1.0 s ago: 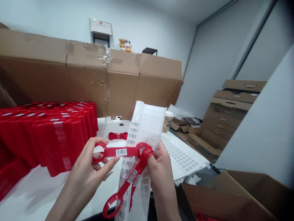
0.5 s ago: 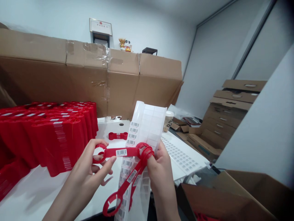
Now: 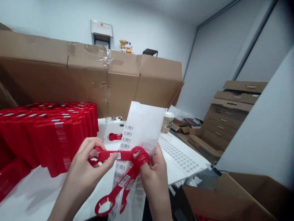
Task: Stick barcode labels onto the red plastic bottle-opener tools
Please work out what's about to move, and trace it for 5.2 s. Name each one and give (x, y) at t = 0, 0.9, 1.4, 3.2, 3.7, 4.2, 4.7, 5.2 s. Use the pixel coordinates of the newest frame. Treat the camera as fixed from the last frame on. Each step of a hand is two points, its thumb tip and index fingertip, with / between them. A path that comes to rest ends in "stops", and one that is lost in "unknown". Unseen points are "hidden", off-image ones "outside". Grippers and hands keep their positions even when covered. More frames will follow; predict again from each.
bunch of red plastic bottle openers: (129, 165) (129, 161) (130, 164) (130, 170) (128, 171) stops
white barcode label sheet: (137, 150) (133, 158) (133, 159) (128, 160) (125, 161) stops
left hand: (115, 150)/(105, 152) (94, 149)/(103, 147) (100, 164)/(107, 149) unknown
right hand: (136, 147)/(138, 135) (135, 142)/(134, 134) (133, 148)/(131, 137) (136, 157)/(129, 150) (134, 161)/(129, 155) (133, 160)/(127, 156) (132, 159)/(128, 156) (131, 157)/(128, 155)

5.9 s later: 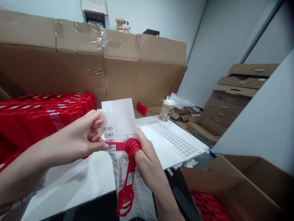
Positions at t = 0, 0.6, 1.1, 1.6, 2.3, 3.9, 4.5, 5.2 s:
bunch of red plastic bottle openers: (130, 159) (128, 150) (128, 149) (121, 126) (116, 109) (119, 114) (120, 114) (118, 106)
white barcode label sheet: (126, 151) (125, 148) (125, 146) (117, 121) (111, 107) (111, 106) (111, 106) (116, 95)
small barcode sticker: (112, 147) (113, 138) (113, 136) (104, 118) (100, 108) (104, 113) (105, 113) (106, 99)
left hand: (111, 143)/(96, 132) (113, 138)/(100, 123) (113, 134)/(102, 122) (105, 115)/(98, 107) (97, 108)/(80, 104) (102, 113)/(91, 104) (104, 110)/(92, 105) (109, 100)/(98, 99)
right hand: (132, 143)/(130, 143) (131, 139)/(126, 135) (133, 141)/(127, 134) (121, 114)/(118, 114) (119, 103)/(114, 101) (118, 105)/(117, 104) (119, 105)/(116, 103) (121, 95)/(115, 88)

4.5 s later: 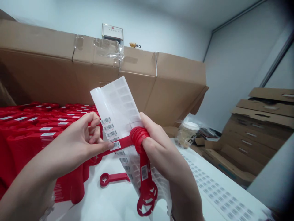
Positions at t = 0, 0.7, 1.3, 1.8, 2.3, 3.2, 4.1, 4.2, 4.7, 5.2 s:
bunch of red plastic bottle openers: (140, 153) (138, 138) (137, 135) (138, 133) (150, 147) (143, 150) (150, 156) (150, 156) (150, 156) (153, 147)
white barcode label sheet: (126, 136) (136, 120) (136, 119) (139, 132) (139, 132) (132, 129) (138, 128) (138, 128) (138, 127) (148, 124)
small barcode sticker: (115, 145) (120, 123) (120, 122) (128, 124) (150, 153) hidden hidden hidden hidden hidden
small barcode sticker: hidden hidden hidden hidden hidden (105, 117) (128, 135) (128, 134) (128, 134) (136, 123)
small barcode sticker: hidden hidden hidden hidden hidden (107, 125) (117, 166) (118, 165) (120, 164) (101, 131)
left hand: (114, 140)/(97, 131) (125, 126)/(107, 122) (111, 113)/(104, 126) unknown
right hand: (139, 135)/(137, 134) (142, 120)/(135, 110) (141, 117)/(136, 100) (143, 116)/(137, 106) (146, 125)/(136, 110) (144, 130)/(136, 125) (152, 132)/(147, 126) (152, 132)/(148, 126) (152, 131)/(148, 127) (158, 123)/(148, 109)

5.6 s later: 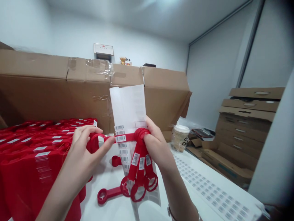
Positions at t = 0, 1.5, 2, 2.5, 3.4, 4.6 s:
bunch of red plastic bottle openers: (139, 157) (136, 154) (136, 156) (134, 160) (132, 165) (131, 164)
white barcode label sheet: (132, 135) (131, 143) (131, 145) (128, 142) (124, 141) (125, 139)
small barcode sticker: (121, 139) (121, 143) (123, 150) hidden hidden hidden
small barcode sticker: hidden hidden (104, 133) (107, 138) (112, 147) (115, 145)
right hand: (139, 133)/(129, 117) (133, 130)/(127, 124) (134, 134)/(128, 129) (136, 136)/(132, 134) (135, 139)/(133, 139) (134, 137)/(129, 136)

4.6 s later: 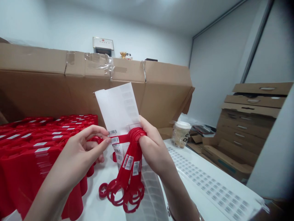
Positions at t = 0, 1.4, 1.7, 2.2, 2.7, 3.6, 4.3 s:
bunch of red plastic bottle openers: (131, 160) (206, 164) (211, 183) (171, 215) outside outside outside
white barcode label sheet: (125, 135) (137, 178) (160, 183) (164, 188) stops
left hand: (112, 135)/(107, 136) (142, 149)/(140, 151) (161, 159)/(157, 157) outside unknown
right hand: (134, 132)/(130, 132) (210, 153)/(204, 144) (210, 158)/(212, 156) (170, 180)/(172, 179) (133, 190)/(136, 193) outside/(138, 219) outside

